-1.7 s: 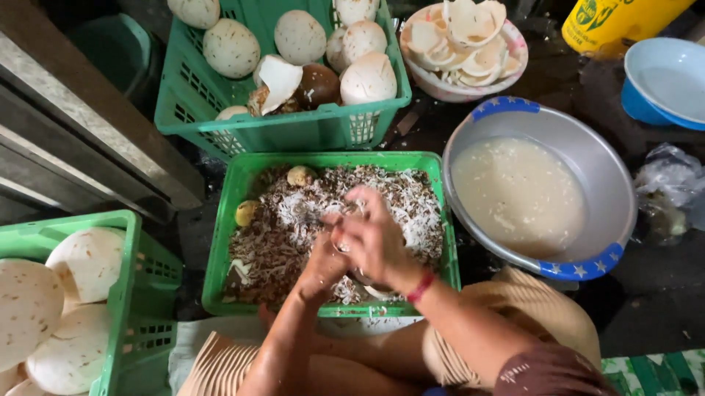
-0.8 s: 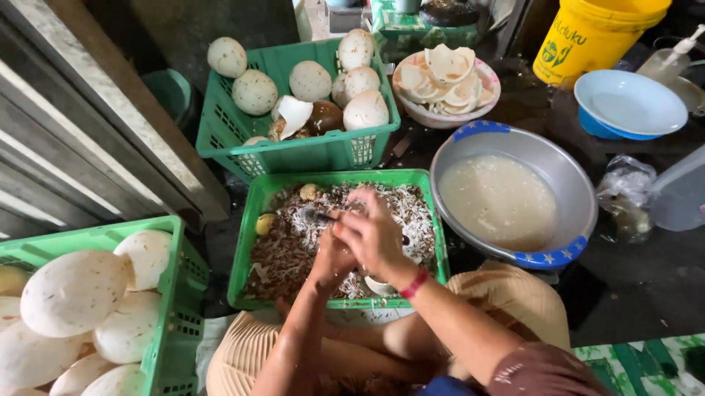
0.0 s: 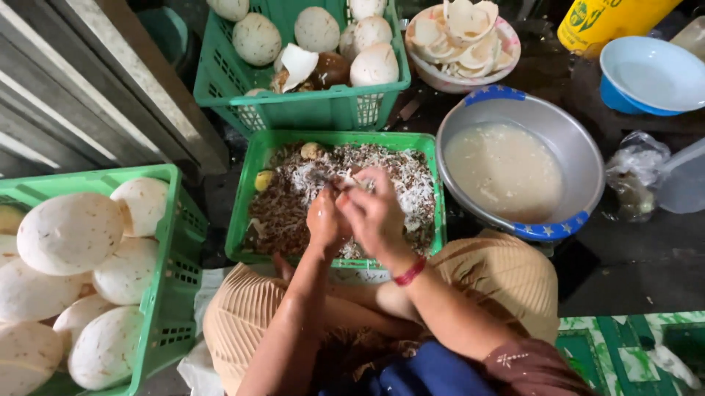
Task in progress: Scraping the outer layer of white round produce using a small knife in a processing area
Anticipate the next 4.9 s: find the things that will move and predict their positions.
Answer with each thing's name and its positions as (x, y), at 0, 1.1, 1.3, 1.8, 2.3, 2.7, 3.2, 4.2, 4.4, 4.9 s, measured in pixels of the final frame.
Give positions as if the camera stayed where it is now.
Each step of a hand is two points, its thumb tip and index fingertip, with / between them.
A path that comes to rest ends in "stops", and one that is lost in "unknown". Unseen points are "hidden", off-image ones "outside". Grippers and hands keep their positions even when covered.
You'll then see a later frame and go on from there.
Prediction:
small black peeling knife: (331, 183) (360, 178) (358, 172) (359, 162) (355, 178) (362, 176) (358, 160) (320, 201) (328, 185) (352, 167)
white coconut piece: (344, 189) (351, 204) (351, 207) (348, 202) (340, 204) (341, 202) (345, 206) (340, 203) (338, 206) (345, 209)
left hand: (363, 212)/(347, 192) (356, 214)/(350, 205) (356, 220)/(347, 204) (361, 226)/(353, 201) (359, 226)/(347, 204) (357, 220)/(343, 197) (359, 229)/(348, 200) (353, 221)/(347, 196) stops
right hand: (342, 188)/(344, 187) (346, 182)/(349, 187) (348, 175)/(350, 184) (352, 177)/(348, 173) (342, 190)/(343, 188) (343, 189)/(340, 196) (341, 180)/(337, 181) (332, 197)/(335, 200) (327, 193)/(326, 193) (342, 177)/(343, 182)

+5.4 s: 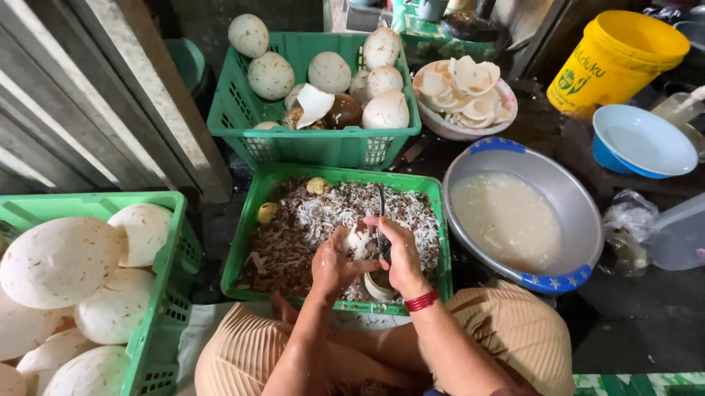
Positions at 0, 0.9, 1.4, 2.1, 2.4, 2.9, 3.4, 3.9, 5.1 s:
small black peeling knife: (382, 220) (340, 233) (370, 255) (405, 245) stops
white coconut piece: (360, 242) (345, 241) (337, 240) (330, 241) (336, 237) (342, 243) (346, 246) (345, 243) (339, 237)
left hand: (375, 267)/(354, 244) (354, 257)/(352, 245) (351, 255)/(337, 242) (348, 255)/(329, 245) (354, 253)/(335, 242) (361, 257)/(329, 238) (364, 259)/(343, 251) (364, 258)/(342, 246) (357, 251)/(338, 243)
right hand: (382, 215)/(369, 216) (350, 230)/(355, 242) (389, 246)/(386, 236) (468, 222)/(457, 204) (495, 247)/(496, 248) (501, 324)/(516, 340) (585, 328)/(599, 323) (565, 322)/(577, 324) (429, 264)/(408, 254)

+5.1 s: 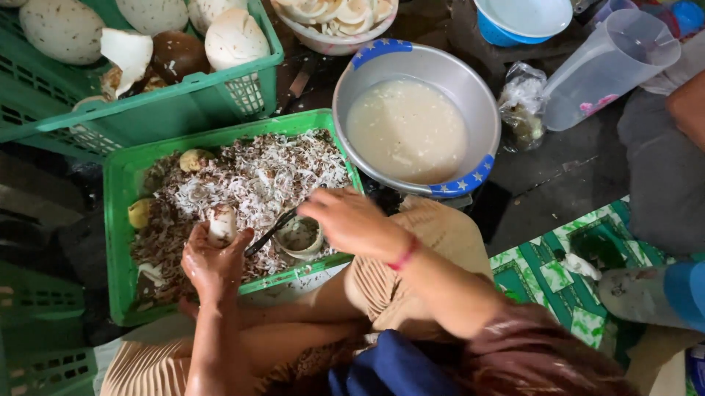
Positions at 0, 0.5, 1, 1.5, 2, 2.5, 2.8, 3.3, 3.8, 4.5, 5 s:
small black peeling knife: (273, 230) (273, 230) (273, 230) (273, 230) (273, 230) (273, 230) (271, 234) (271, 225) (268, 171) (278, 162) (255, 184)
white coconut piece: (221, 224) (228, 228) (232, 230) (229, 230) (230, 230) (228, 232) (220, 229) (223, 229) (215, 232) (245, 228) (248, 233)
left hand: (250, 232)/(224, 231) (255, 236)/(227, 233) (258, 238)/(231, 233) (256, 239)/(228, 233) (258, 238)/(232, 236) (256, 240)/(227, 236) (251, 236)/(222, 234) (257, 233)/(227, 235) (247, 230)/(220, 238) (277, 232)/(250, 233) (275, 236)/(254, 235)
right hand: (330, 221)/(306, 218) (495, 201)/(490, 210) (480, 217)/(486, 218) (564, 191)/(545, 184) (538, 189)/(516, 192) (297, 223)/(269, 212) (288, 232)/(275, 226) (284, 217)/(285, 229) (275, 176)/(275, 170) (261, 199)/(256, 184) (252, 211)/(248, 209)

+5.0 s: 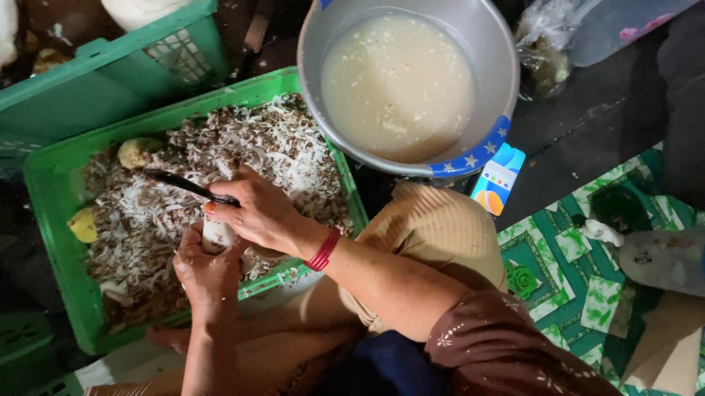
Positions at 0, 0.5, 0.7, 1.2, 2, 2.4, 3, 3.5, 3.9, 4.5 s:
small black peeling knife: (198, 190) (55, 290) outside outside outside hidden outside hidden outside outside
white coconut piece: (218, 231) (226, 225) (228, 218) (218, 220) (218, 218) (218, 214) (211, 229) (225, 231) (227, 231) (228, 220)
left hand: (251, 230)/(226, 231) (264, 236)/(227, 218) (265, 232)/(235, 214) (261, 236)/(231, 204) (263, 238)/(232, 203) (263, 237)/(232, 205) (243, 252)/(203, 185) (257, 237)/(224, 208) (264, 237)/(224, 205) (265, 239)/(233, 204)
right hand: (213, 212)/(208, 208) (206, 203)/(213, 199) (204, 178)/(225, 185) (199, 202)/(200, 197) (204, 201)/(203, 199) (190, 253)/(196, 250) (202, 233)/(207, 231) (199, 235)/(194, 228) (204, 215)/(206, 213) (207, 212)/(209, 203)

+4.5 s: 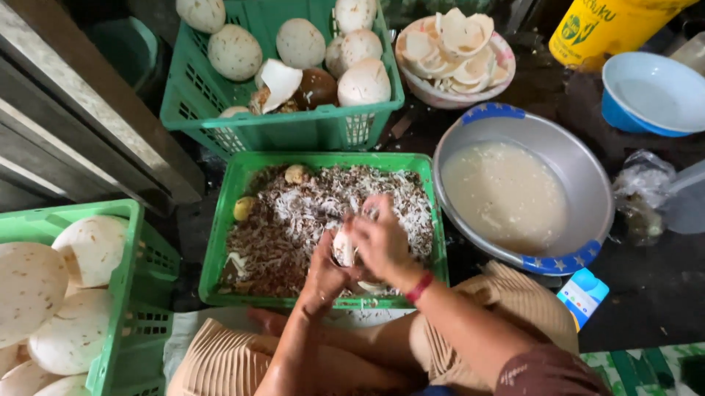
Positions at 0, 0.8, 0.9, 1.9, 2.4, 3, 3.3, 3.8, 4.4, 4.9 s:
small black peeling knife: (347, 217) (353, 209) (351, 193) (328, 235) (312, 269) (315, 255) (314, 253) (337, 215) (326, 235) (353, 192)
left hand: (366, 273)/(352, 237) (376, 280)/(356, 234) (381, 282)/(361, 237) (373, 277)/(358, 236) (361, 268)/(358, 239) (371, 274)/(355, 240) (327, 245)/(352, 245) (373, 266)/(355, 238) (379, 268)/(355, 240) (379, 279)/(363, 238)
right hand: (342, 234)/(343, 228) (344, 222)/(344, 223) (348, 218)/(346, 220) (341, 238)/(338, 234) (328, 252)/(329, 245) (339, 247)/(332, 234) (329, 245)/(337, 245) (334, 235)/(341, 238) (332, 241)/(331, 234) (353, 213)/(349, 216)

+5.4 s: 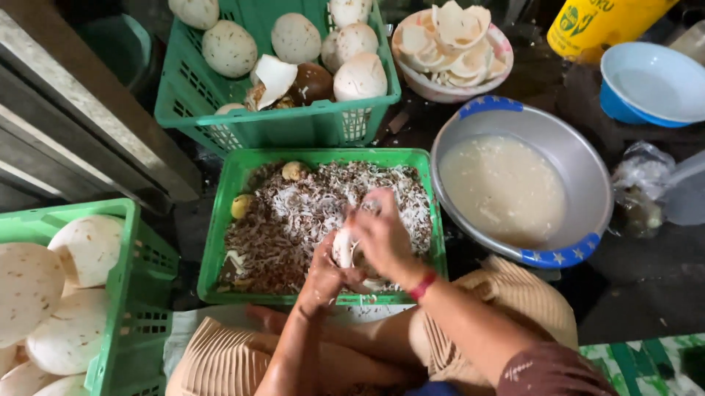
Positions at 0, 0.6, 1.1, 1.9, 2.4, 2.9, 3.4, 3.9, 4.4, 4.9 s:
small black peeling knife: (346, 210) (350, 196) (330, 232) (311, 268) (348, 213) (351, 200) (340, 215) (323, 254) (322, 249) (356, 205)
white coconut piece: (345, 247) (347, 244) (343, 257) (346, 248) (351, 249) (357, 248) (349, 248) (347, 238) stops
left hand: (374, 278)/(358, 241) (381, 279)/(368, 233) (375, 282)/(358, 241) (372, 272)/(359, 223) (377, 269)/(356, 240) (369, 268)/(351, 246) (364, 260)/(351, 243) (369, 256)/(356, 228) (367, 259)/(352, 232) (366, 267)/(352, 235)
right hand: (346, 224)/(346, 225) (352, 215)/(353, 219) (339, 236)/(338, 236) (332, 249)/(331, 239) (340, 228)/(345, 236) (351, 209)/(354, 217) (343, 219)/(344, 219) (336, 239)/(338, 240) (334, 248)/(334, 246) (354, 217)/(354, 224)

